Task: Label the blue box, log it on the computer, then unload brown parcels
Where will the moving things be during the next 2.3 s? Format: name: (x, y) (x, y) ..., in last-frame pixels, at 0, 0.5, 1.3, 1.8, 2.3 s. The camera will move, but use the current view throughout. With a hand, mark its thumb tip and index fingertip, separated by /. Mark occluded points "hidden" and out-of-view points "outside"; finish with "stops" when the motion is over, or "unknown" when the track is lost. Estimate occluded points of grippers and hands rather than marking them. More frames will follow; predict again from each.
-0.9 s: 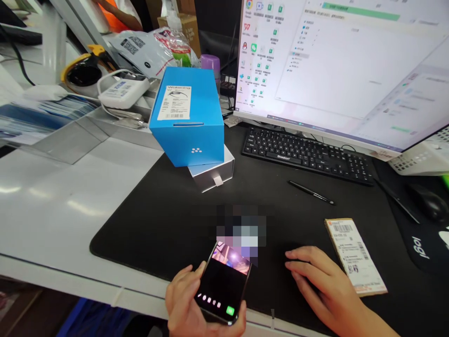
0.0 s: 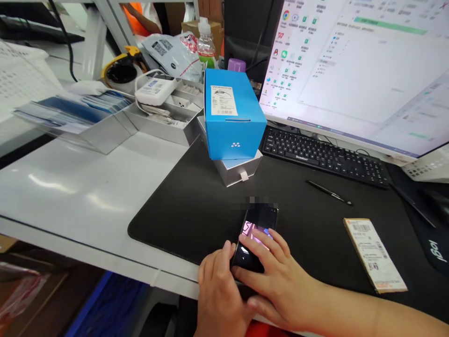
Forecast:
black smartphone: (255, 236) (253, 244) (254, 241) (254, 244) (253, 245)
left hand: (264, 300)/(226, 244) (258, 277)/(225, 240) (259, 271)/(229, 237) stops
right hand: (245, 309)/(234, 272) (286, 251)/(271, 241) (280, 253)/(266, 242) (279, 313)/(265, 288) (283, 306)/(269, 284)

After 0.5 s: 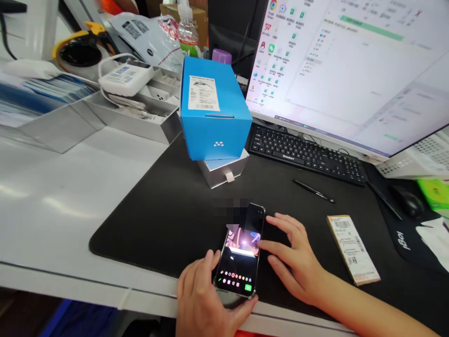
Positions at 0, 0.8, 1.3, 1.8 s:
left hand: (245, 283)/(210, 248) (246, 277)/(214, 244) (247, 278)/(218, 250) (246, 280)/(219, 254)
right hand: (274, 255)/(258, 245) (268, 257)/(254, 247) (267, 321)/(252, 296) (271, 313)/(256, 291)

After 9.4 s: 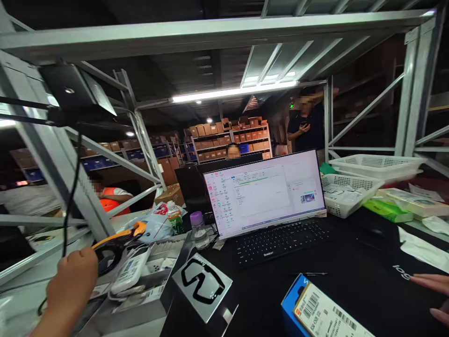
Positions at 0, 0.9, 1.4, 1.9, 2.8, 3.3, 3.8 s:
orange tape dispenser: (112, 248) outside (389, 302) (389, 268) (359, 276) (357, 291) (358, 292)
blue product box: (316, 316) (316, 316) (316, 316) (316, 316) (316, 316) (316, 316) outside

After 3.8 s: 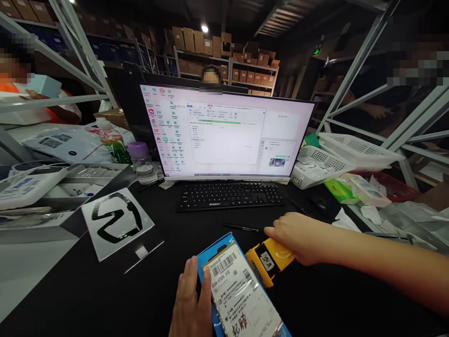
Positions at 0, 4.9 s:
blue product box: (241, 298) (229, 268)
left hand: (234, 309)/(208, 273) (194, 216)/(197, 201)
right hand: (293, 252)/(274, 242) (314, 205)/(311, 199)

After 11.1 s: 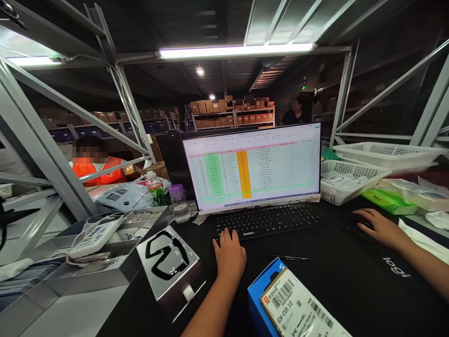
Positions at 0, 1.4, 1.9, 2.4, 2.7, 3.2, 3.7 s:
grey handheld barcode scanner: hidden outside outside (385, 292) (378, 293) (406, 305) (395, 310)
left hand: (236, 247)/(233, 231) (243, 246)/(240, 230) stops
right hand: (358, 223)/(353, 220) outside outside outside outside outside/(397, 312) (395, 252)/(390, 252)

